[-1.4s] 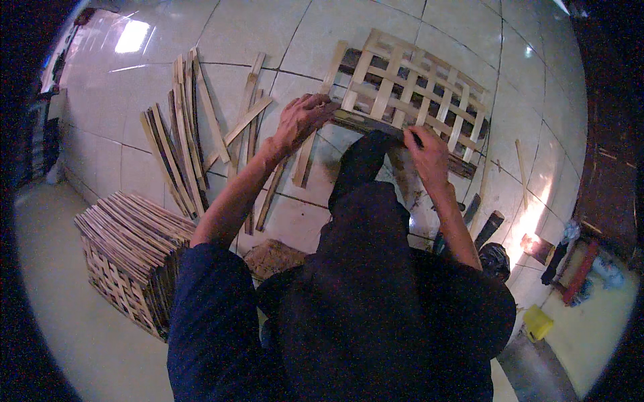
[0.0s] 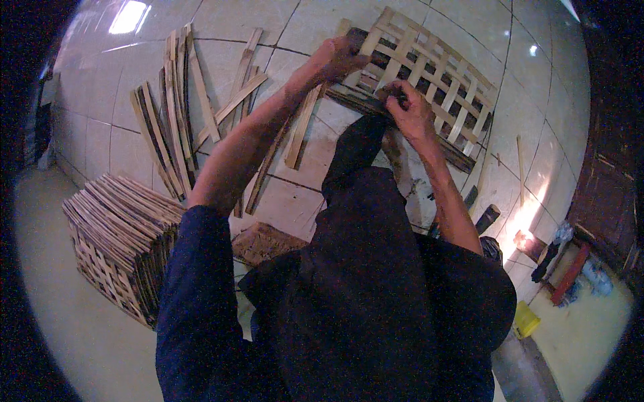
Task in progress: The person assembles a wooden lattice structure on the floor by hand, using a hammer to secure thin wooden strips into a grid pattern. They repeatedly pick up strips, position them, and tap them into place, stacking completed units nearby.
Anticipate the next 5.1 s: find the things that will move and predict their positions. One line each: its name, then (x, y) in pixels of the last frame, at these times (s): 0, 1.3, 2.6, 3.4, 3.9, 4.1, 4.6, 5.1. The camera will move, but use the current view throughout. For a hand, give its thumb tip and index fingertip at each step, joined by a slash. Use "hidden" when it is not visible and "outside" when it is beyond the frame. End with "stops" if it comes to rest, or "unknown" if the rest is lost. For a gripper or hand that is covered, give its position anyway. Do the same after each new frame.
left hand: (367, 65)/(355, 56) (369, 66)/(356, 68) (367, 67)/(354, 63) (330, 92)/(336, 82) (327, 95)/(336, 85) (327, 96)/(334, 88) stops
right hand: (388, 97)/(389, 88) (365, 102)/(367, 87) (363, 109)/(365, 96) (360, 107)/(362, 94) (357, 107)/(363, 96) (356, 109)/(361, 98) (394, 90)/(398, 83) (395, 97)/(398, 96)

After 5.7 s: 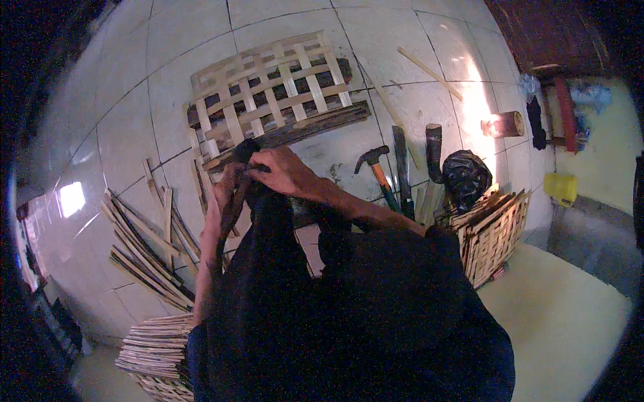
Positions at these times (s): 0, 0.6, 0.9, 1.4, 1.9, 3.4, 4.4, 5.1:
claw hammer with orange handle: (380, 175) (381, 176) (383, 167) (309, 143) (244, 159) (231, 158) (231, 162) (341, 166)
left hand: (246, 178)/(243, 167) (219, 191)/(216, 186) (213, 169)/(209, 165) (221, 163)/(215, 160) (221, 164)/(217, 159) (216, 160)/(208, 150) (216, 161)/(205, 152) (223, 149)/(205, 138)
right hand: (252, 173)/(253, 163) (380, 189)/(387, 176) (385, 181)/(388, 172) (321, 151)/(319, 142) (264, 165)/(268, 155) (248, 165)/(254, 156) (246, 169)/(250, 155) (347, 178)/(353, 172)

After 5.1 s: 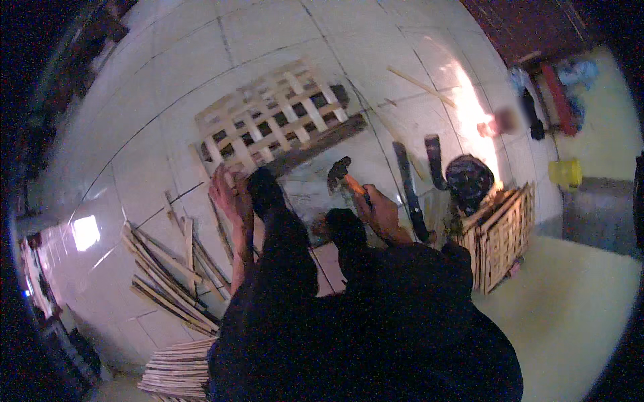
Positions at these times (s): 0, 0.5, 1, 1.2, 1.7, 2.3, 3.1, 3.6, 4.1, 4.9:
claw hammer with orange handle: (352, 185) (374, 186) (374, 186) (374, 186) (374, 186) (369, 185) (337, 160) (344, 162) (336, 148) (341, 154)
left hand: (243, 175)/(226, 164) (296, 157)/(300, 144) (300, 167)/(300, 152) (310, 176)/(308, 169) (309, 163)/(310, 164) (307, 154)/(304, 149) (309, 158)/(309, 152) (308, 166)/(302, 144) (299, 173)/(301, 148) (297, 173)/(300, 147)
right hand: (359, 197)/(365, 191) (331, 216)/(331, 206) (323, 213)/(322, 205) (326, 192)/(326, 186) (345, 182)/(349, 170) (377, 201)/(379, 189) (338, 175)/(344, 171) (344, 174)/(349, 173) (338, 165)/(341, 158) (340, 170)/(344, 164)

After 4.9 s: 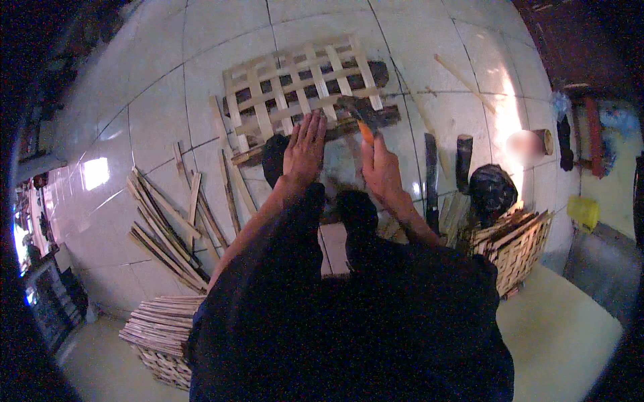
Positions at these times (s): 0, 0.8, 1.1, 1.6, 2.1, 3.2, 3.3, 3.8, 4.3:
claw hammer with orange handle: (365, 132) (386, 166) (386, 166) (386, 166) (386, 166) (386, 166) (380, 160) (325, 149) (329, 144)
left hand: (315, 143)/(322, 116) (271, 144)/(262, 125) (273, 144)/(266, 126) (286, 144)/(281, 127) (319, 169)/(320, 157) (291, 140)/(289, 136) stops
right hand: (361, 148)/(366, 142) (343, 191)/(341, 175) (320, 197)/(313, 182) (316, 203)/(314, 188) (325, 165)/(328, 164) (388, 182)/(390, 174) (381, 179)/(381, 170) (326, 163)/(333, 157) (331, 160)/(339, 154)

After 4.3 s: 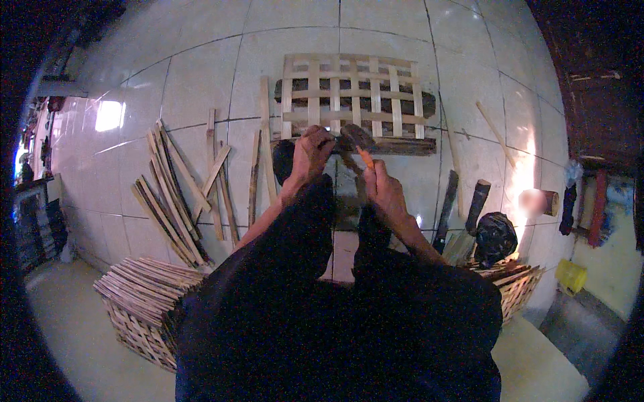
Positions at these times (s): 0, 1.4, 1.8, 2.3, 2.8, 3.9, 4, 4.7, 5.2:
claw hammer with orange handle: (366, 159) (368, 157) (405, 202) (412, 208) stops
machete with dark curved handle: (447, 211) (447, 211) (447, 211) (439, 210) (428, 197) (409, 181) (409, 185) (382, 184) (373, 185)
left hand: (332, 147)/(330, 140) (317, 162)/(322, 135) (326, 151)/(329, 127) (347, 138)/(345, 126) (376, 141)/(382, 119) (380, 141)/(384, 123) (382, 142)/(389, 124) (384, 139)/(383, 131) (393, 136)/(392, 125)
right hand: (365, 174)/(372, 171) (362, 167)/(369, 164) (401, 211)/(408, 208) (426, 236)/(440, 233) (418, 237)/(423, 242) (403, 217)/(413, 219) (402, 217)/(412, 219) (381, 215)/(390, 209) (379, 210)/(390, 202)

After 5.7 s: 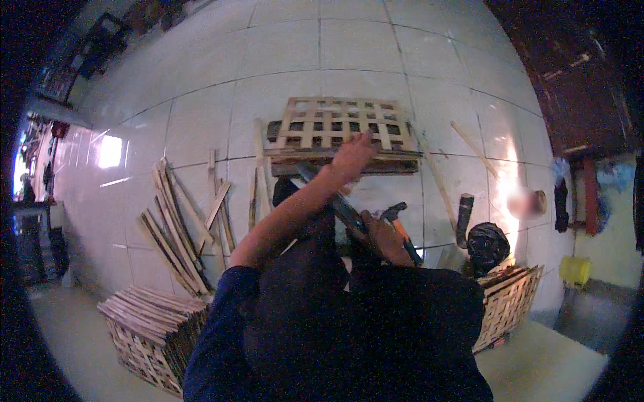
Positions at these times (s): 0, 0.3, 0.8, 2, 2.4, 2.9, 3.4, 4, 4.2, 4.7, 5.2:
woven bamboo lattice panel: (342, 127) (337, 113) (324, 82) (336, 164) (331, 165) (340, 162) (339, 163) (341, 168) stops
claw hammer with orange handle: (399, 228) (399, 228) (399, 228) (399, 228) (399, 228) (406, 245) (430, 219) (445, 201) (433, 163) (419, 136) (430, 132)
machete with dark curved handle: (340, 205) (387, 213) (410, 212) (418, 235) stops
left hand: (369, 161)/(378, 147) (363, 129)/(376, 109) (346, 71)/(355, 46) (357, 145)/(359, 117) (359, 178)/(360, 153) (371, 168)/(365, 142) (370, 154)/(368, 138) (373, 152)/(369, 129) (377, 151)/(371, 126) unknown
right hand: (355, 231)/(366, 217) (402, 248)/(412, 236) (400, 208)/(412, 192) (398, 216)/(402, 207) (404, 262)/(416, 251) (412, 263)/(420, 256) (424, 252)/(428, 247) (435, 221)/(437, 217) (435, 181)/(441, 175) (417, 149)/(424, 151) (422, 152)/(427, 154)

